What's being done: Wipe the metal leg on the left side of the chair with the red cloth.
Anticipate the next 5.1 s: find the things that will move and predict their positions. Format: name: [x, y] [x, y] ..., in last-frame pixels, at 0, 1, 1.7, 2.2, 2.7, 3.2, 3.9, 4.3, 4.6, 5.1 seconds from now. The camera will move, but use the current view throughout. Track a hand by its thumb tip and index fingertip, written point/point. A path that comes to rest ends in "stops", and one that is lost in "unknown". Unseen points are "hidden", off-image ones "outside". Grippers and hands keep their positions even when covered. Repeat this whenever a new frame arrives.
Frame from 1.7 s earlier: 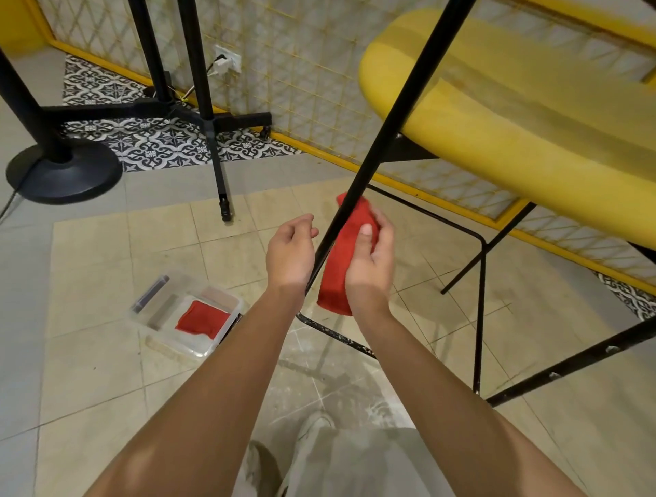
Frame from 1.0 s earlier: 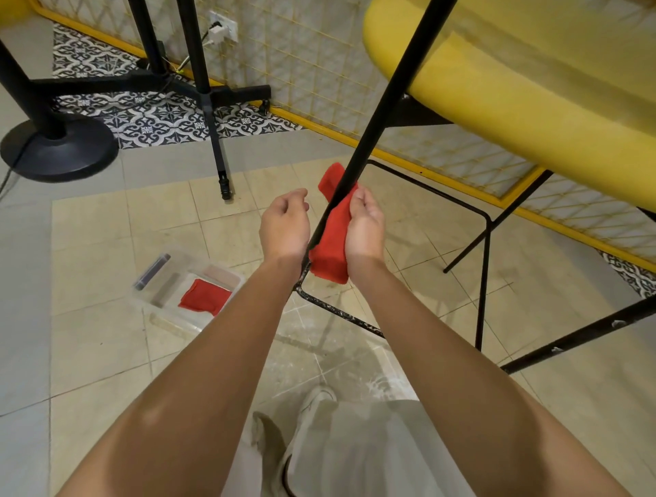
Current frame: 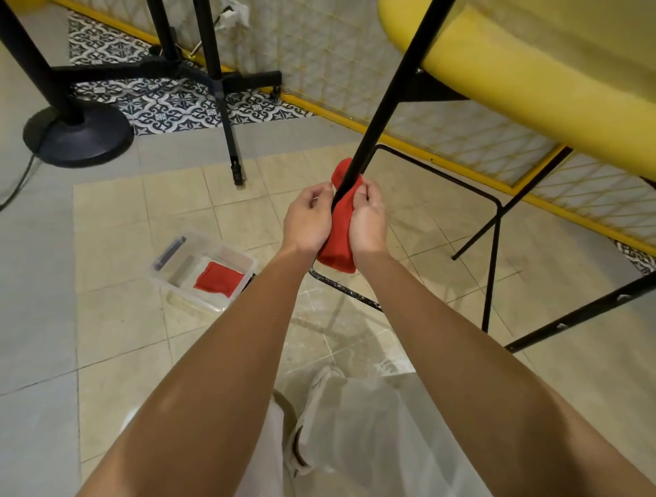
red cleaning cloth: [341, 218] [361, 190] [343, 236] [332, 249] [321, 256] [342, 254] [312, 263] [323, 269] [316, 269] [307, 274]
left hand: [327, 184]/[333, 184] [319, 171]/[319, 165] [319, 180]/[320, 175] [303, 195]/[307, 191] [290, 214]/[292, 215] [295, 216]/[300, 216] [291, 219]/[299, 215] [294, 219]/[300, 218] stops
right hand: [359, 188]/[348, 177] [379, 148]/[391, 137] [339, 197]/[352, 189] [331, 214]/[340, 204] [325, 225]/[338, 215] [341, 227]/[344, 219] [315, 261]/[308, 255] [320, 254]/[320, 249] [322, 275]/[314, 264] [321, 285]/[310, 273]

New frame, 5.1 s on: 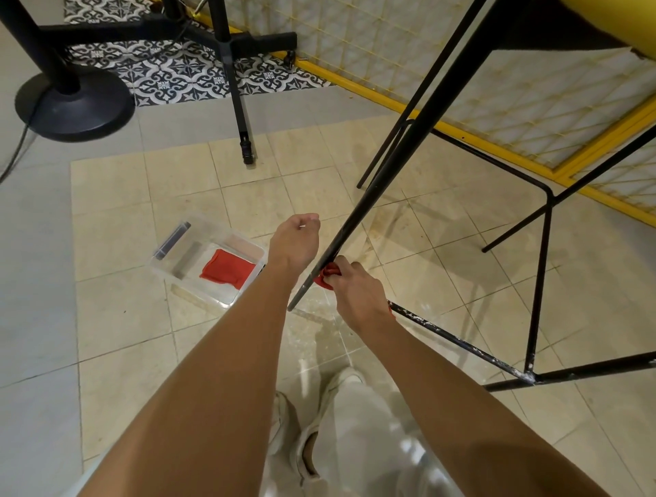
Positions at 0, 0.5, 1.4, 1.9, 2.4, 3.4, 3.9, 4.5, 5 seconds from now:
red cleaning cloth: [326, 276] [326, 277] [347, 291] [376, 243] [386, 213] [357, 244] [367, 229] [326, 280] [334, 266]
left hand: [312, 218]/[318, 214] [321, 218]/[323, 220] [332, 240]/[322, 233] [362, 211]/[356, 178] [408, 190]/[357, 144] [347, 220]/[340, 199] [358, 210]/[353, 183] [318, 245]/[328, 241] [320, 245]/[329, 231]
right hand: [343, 289]/[330, 274] [340, 286]/[328, 274] [339, 274]/[340, 254] [370, 223]/[405, 188] [446, 120]/[386, 156] [401, 185]/[366, 190] [396, 187]/[359, 195] [377, 210]/[349, 218] [374, 210]/[345, 221]

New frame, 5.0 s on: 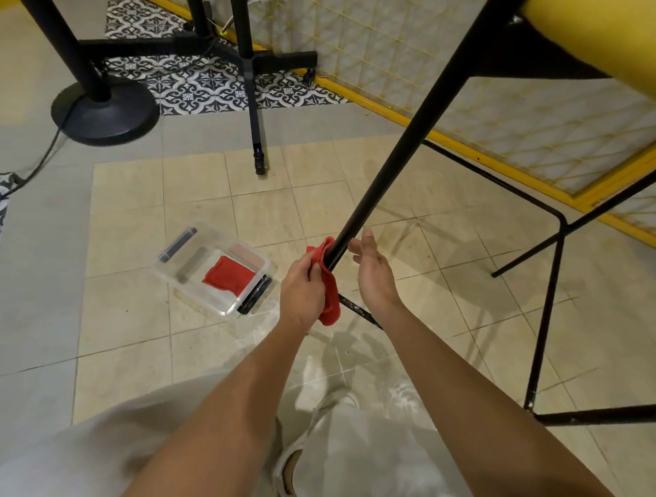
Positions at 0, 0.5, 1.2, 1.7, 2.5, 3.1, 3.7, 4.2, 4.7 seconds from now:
red cleaning cloth: [326, 282] [324, 285] [315, 294] [308, 313] [341, 312] [339, 297] [330, 305] [326, 312] [300, 317]
left hand: [313, 260]/[324, 246] [310, 260]/[320, 250] [306, 271]/[317, 261] [320, 292]/[292, 260] [342, 272]/[330, 275] [293, 262]/[295, 261] [292, 262]/[294, 259] [310, 286]/[302, 290] [285, 289]/[284, 280]
right hand: [368, 228]/[340, 238] [365, 234]/[339, 244] [362, 245]/[339, 254] [307, 283]/[308, 296] [327, 304]/[374, 259] [335, 268]/[335, 250] [327, 273]/[325, 265] [325, 309]/[320, 287] [286, 313]/[300, 302]

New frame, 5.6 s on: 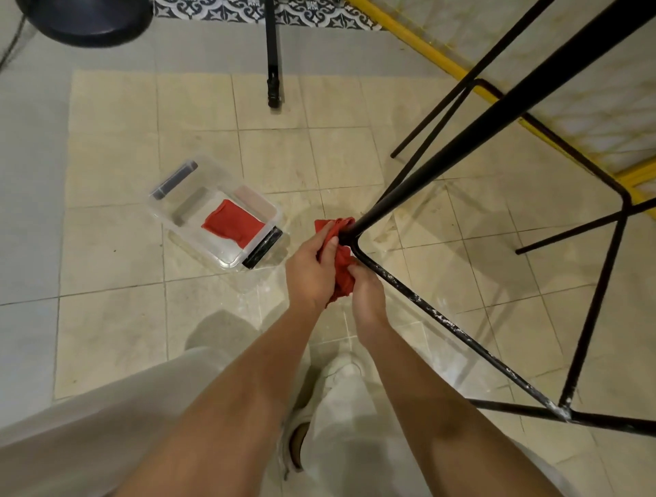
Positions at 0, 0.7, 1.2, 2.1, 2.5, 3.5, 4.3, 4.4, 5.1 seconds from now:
red cleaning cloth: [338, 260] [338, 259] [343, 253] [321, 249] [304, 270] [311, 263] [353, 235] [353, 241] [408, 284]
left hand: [331, 237]/[334, 218] [326, 237]/[331, 219] [339, 245]/[335, 218] [311, 253]/[320, 236] [295, 259]/[304, 257] [301, 258]/[308, 249] [349, 224]/[346, 209] [348, 228]/[340, 220] [408, 241]/[406, 252]
right hand: [351, 264]/[336, 262] [349, 267]/[329, 284] [350, 262]/[330, 266] [325, 255]/[310, 257] [328, 244]/[314, 251] [331, 256]/[312, 264] [357, 250]/[334, 259] [360, 253]/[339, 271] [423, 246]/[405, 251]

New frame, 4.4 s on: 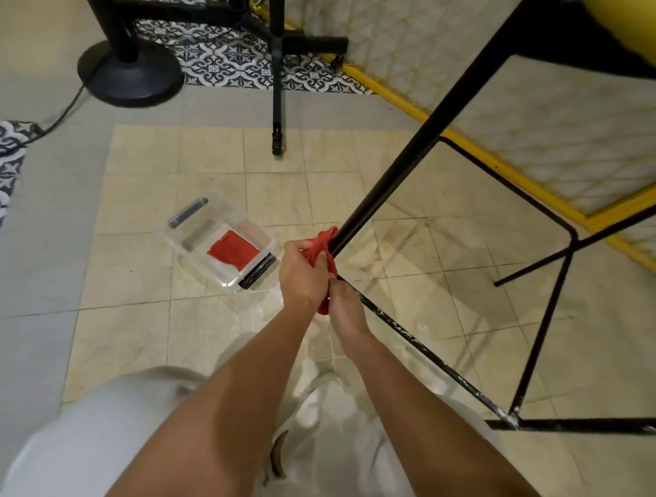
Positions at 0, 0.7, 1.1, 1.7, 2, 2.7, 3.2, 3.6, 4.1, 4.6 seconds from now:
red cleaning cloth: [324, 260] [362, 294] [363, 291] [338, 272] [349, 276] [344, 283] [327, 282] [333, 274] [339, 277] [341, 272]
left hand: [319, 249]/[314, 243] [361, 258]/[362, 268] [358, 255]/[354, 264] [329, 257]/[310, 246] [323, 251]/[307, 243] [296, 267]/[299, 251] [291, 268]/[295, 252] [294, 261]/[298, 247] [305, 259]/[307, 245] [330, 265]/[324, 255]
right hand: [329, 269]/[313, 286] [375, 264]/[360, 267] [356, 268]/[374, 244] [333, 248]/[330, 246] [351, 250]/[352, 246] [343, 256]/[346, 262] [316, 277]/[325, 274] [328, 271]/[335, 267] [335, 281]/[335, 268] [337, 276]/[336, 271]

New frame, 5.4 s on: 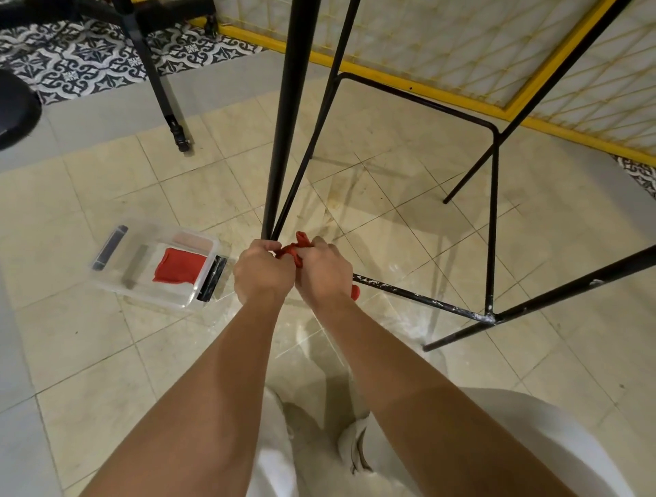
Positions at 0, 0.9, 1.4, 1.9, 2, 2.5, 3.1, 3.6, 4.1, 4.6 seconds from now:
red cleaning cloth: [298, 252] [355, 276] [347, 273] [334, 267] [337, 270] [400, 284] [408, 293] [373, 282] [383, 294] [385, 275]
left hand: [283, 250]/[277, 241] [303, 249]/[295, 238] [322, 257]/[317, 242] [318, 253]/[312, 237] [319, 252]/[312, 237] [340, 259]/[338, 246] [347, 260]/[344, 246] [348, 267]/[345, 255] [381, 264]/[367, 273] [399, 276]/[381, 243]
right hand: [301, 262]/[293, 256] [363, 284]/[356, 279] [358, 282]/[350, 274] [343, 276]/[331, 265] [352, 278]/[339, 266] [414, 293]/[405, 286] [418, 304]/[413, 299] [383, 288]/[375, 280] [385, 286]/[404, 266] [401, 302]/[417, 253]

